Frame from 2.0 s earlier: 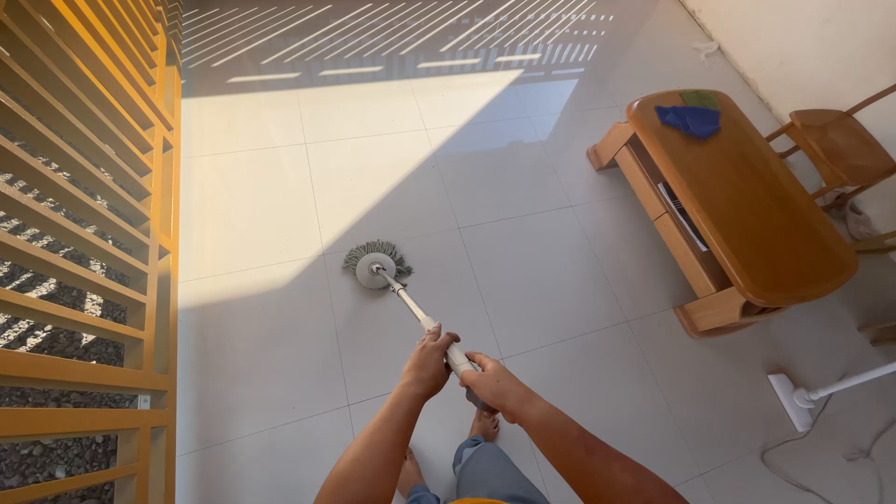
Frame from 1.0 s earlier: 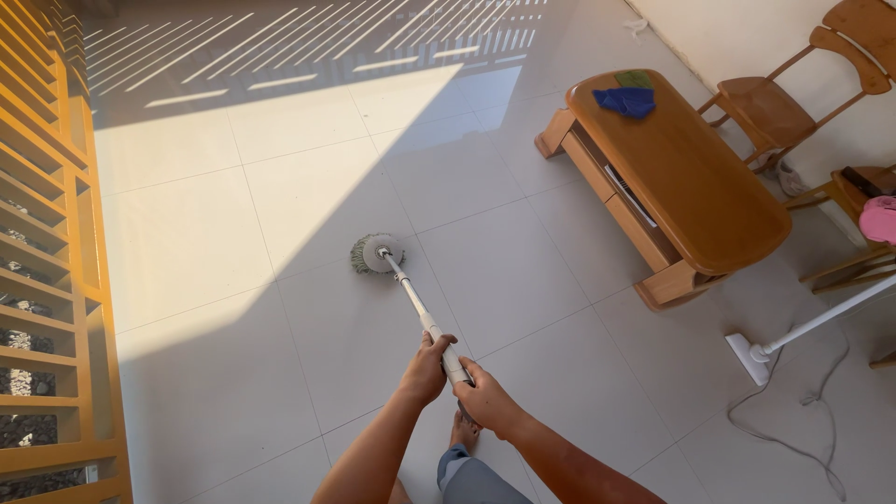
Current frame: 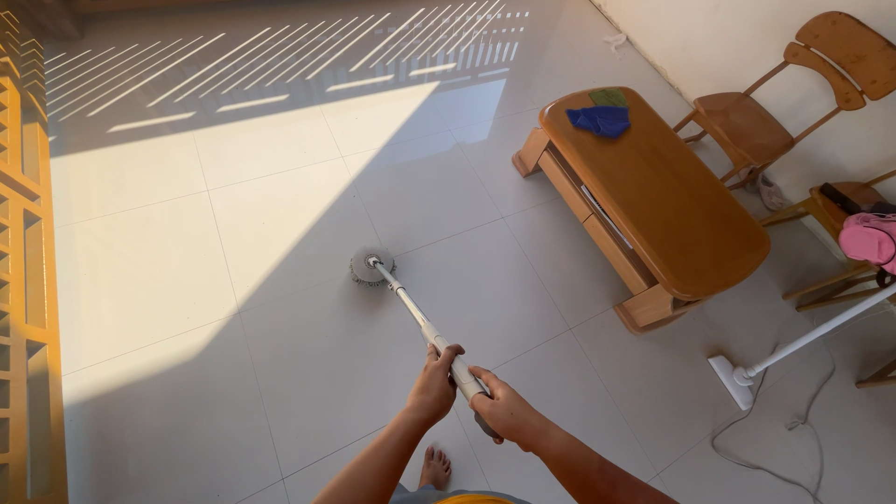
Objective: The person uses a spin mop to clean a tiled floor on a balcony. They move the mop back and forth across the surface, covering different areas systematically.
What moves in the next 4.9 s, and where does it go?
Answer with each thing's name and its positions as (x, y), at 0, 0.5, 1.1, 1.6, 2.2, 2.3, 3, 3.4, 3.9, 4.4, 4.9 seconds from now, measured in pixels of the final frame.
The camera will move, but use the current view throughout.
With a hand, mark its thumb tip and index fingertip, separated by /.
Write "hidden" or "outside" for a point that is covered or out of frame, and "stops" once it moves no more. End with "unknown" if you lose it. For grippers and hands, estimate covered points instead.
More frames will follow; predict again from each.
spin mop with white handle: (403, 295) (398, 265) (357, 162) (361, 165) (364, 140) (366, 151) (357, 164) (339, 186) (334, 188) (300, 216) (319, 241)
left hand: (450, 376)/(463, 353) (438, 337)/(450, 317) (398, 230)/(409, 217) (413, 235)/(417, 214) (438, 196)/(439, 182) (440, 202)/(439, 187) (436, 204)/(432, 186) (409, 221)/(404, 207) (410, 217)/(405, 204) (365, 255)/(360, 232) (388, 286)/(384, 261)
right hand: (478, 396)/(470, 369) (458, 343)/(453, 325) (413, 222)/(411, 213) (424, 209)/(420, 207) (463, 168)/(449, 168) (462, 165)/(448, 169) (466, 167)/(445, 170) (436, 187)/(417, 190) (434, 177)/(415, 183) (380, 239)/(372, 234) (400, 263)/(394, 257)

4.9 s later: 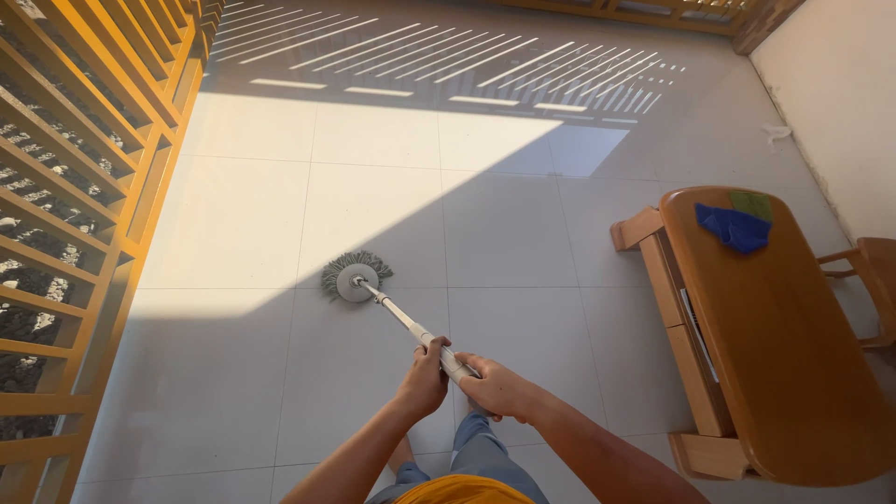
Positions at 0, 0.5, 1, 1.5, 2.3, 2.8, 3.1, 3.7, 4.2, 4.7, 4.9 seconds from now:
spin mop with white handle: (391, 307) (373, 298) (363, 291) (385, 396) (396, 480) (351, 456) outside outside outside outside outside
left hand: (442, 373)/(448, 344) (425, 366)/(432, 345) (400, 360)/(410, 331) (439, 471)/(442, 429) outside outside/(406, 491) outside outside outside outside outside
right hand: (466, 384)/(461, 359) (444, 383)/(439, 354) (410, 370)/(416, 346) (454, 501)/(453, 456) outside outside outside outside outside outside outside

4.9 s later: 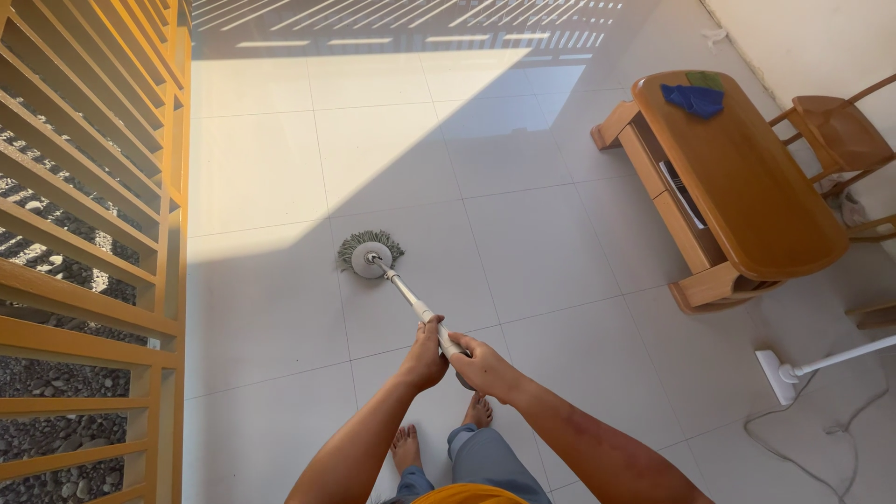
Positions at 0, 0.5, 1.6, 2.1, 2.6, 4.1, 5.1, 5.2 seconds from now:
spin mop with white handle: (400, 286) (429, 283) (438, 206) (415, 172) (402, 170) (405, 146) (466, 210) (482, 215)
left hand: (446, 355)/(444, 317) (474, 371)/(473, 331) (469, 264)/(465, 235) (447, 219)/(442, 194) (443, 211)/(431, 188) (449, 191)/(440, 169) (502, 285)/(509, 255) (514, 292)/(522, 262)
right hand: (459, 362)/(454, 338) (487, 388)/(482, 356) (486, 244)/(479, 238) (451, 186)/(455, 191) (436, 175)/(443, 177) (450, 158)/(449, 163) (520, 275)/(519, 263) (531, 284)/(529, 272)

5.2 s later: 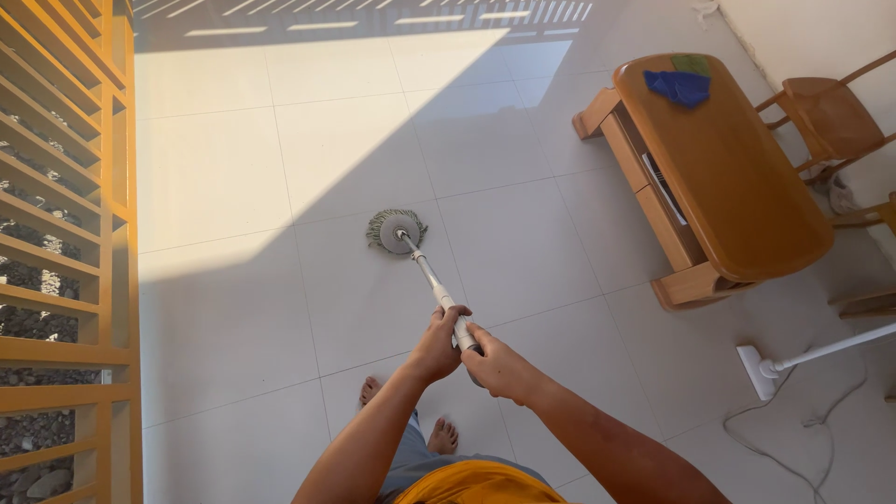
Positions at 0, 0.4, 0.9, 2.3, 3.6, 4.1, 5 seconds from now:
spin mop with white handle: (424, 265) (438, 283) (414, 306) (368, 302) (412, 336) (443, 290) (500, 268)
left hand: (464, 348)/(472, 313) (458, 365)/(468, 332) (471, 386)/(476, 350) (401, 386)/(414, 351) (444, 432)/(450, 403) (464, 382)/(481, 356) (515, 344)/(528, 320)
right hand: (472, 356)/(477, 330) (463, 382)/(470, 346) (497, 409)/(488, 367) (386, 416)/(406, 372) (436, 459)/(432, 419) (475, 401)/(467, 370) (530, 362)/(537, 348)

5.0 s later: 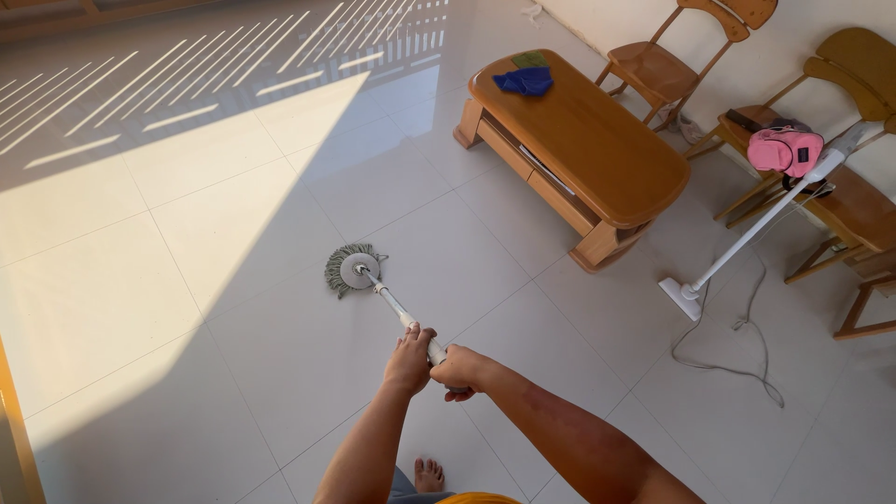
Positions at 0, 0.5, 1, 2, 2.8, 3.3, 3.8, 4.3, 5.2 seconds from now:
spin mop with white handle: (388, 297) (373, 268) (352, 235) (358, 199) (422, 209) (410, 216) (426, 231) (413, 235) (363, 273)
left hand: (429, 363)/(434, 336) (417, 332)/(423, 305) (405, 285)/(411, 276) (403, 248)/(408, 234) (478, 243)/(478, 234) (468, 251)/(469, 241) (483, 254)/(480, 243) (480, 262)/(475, 249) (427, 299)/(414, 280)
right hand: (438, 376)/(447, 359) (426, 340)/(433, 329) (421, 282)/(413, 264) (416, 222)/(411, 215) (508, 219)/(488, 213) (508, 233)/(486, 227) (518, 232)/(494, 232) (519, 239)/(492, 240) (451, 285)/(429, 292)

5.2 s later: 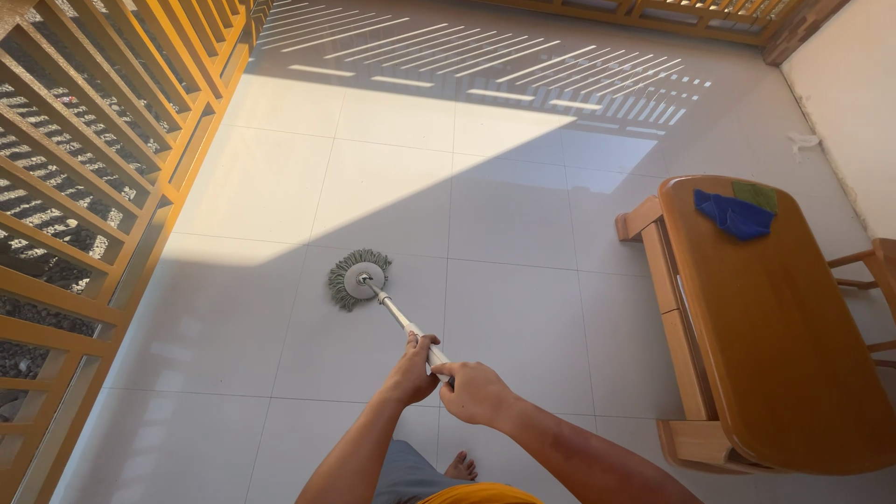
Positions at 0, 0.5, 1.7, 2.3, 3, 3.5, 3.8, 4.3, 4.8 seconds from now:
spin mop with white handle: (392, 308) (365, 308) (290, 270) (310, 264) (343, 252) (372, 246) (380, 245) (392, 245) (391, 237)
left hand: (435, 372)/(439, 344) (417, 352)/(414, 319) (348, 325)/(351, 299) (374, 328)/(374, 301) (396, 326)/(395, 295) (422, 316)/(425, 287) (413, 318)/(423, 290) (430, 300)/(433, 268) (415, 305)/(424, 274)
right hand: (451, 384)/(432, 371) (421, 353)/(410, 345) (350, 327)/(339, 323) (374, 326)/(360, 332) (395, 323)/(379, 330) (421, 305)/(399, 316) (414, 309)/(397, 320) (428, 273)/(424, 282) (407, 303)/(407, 304)

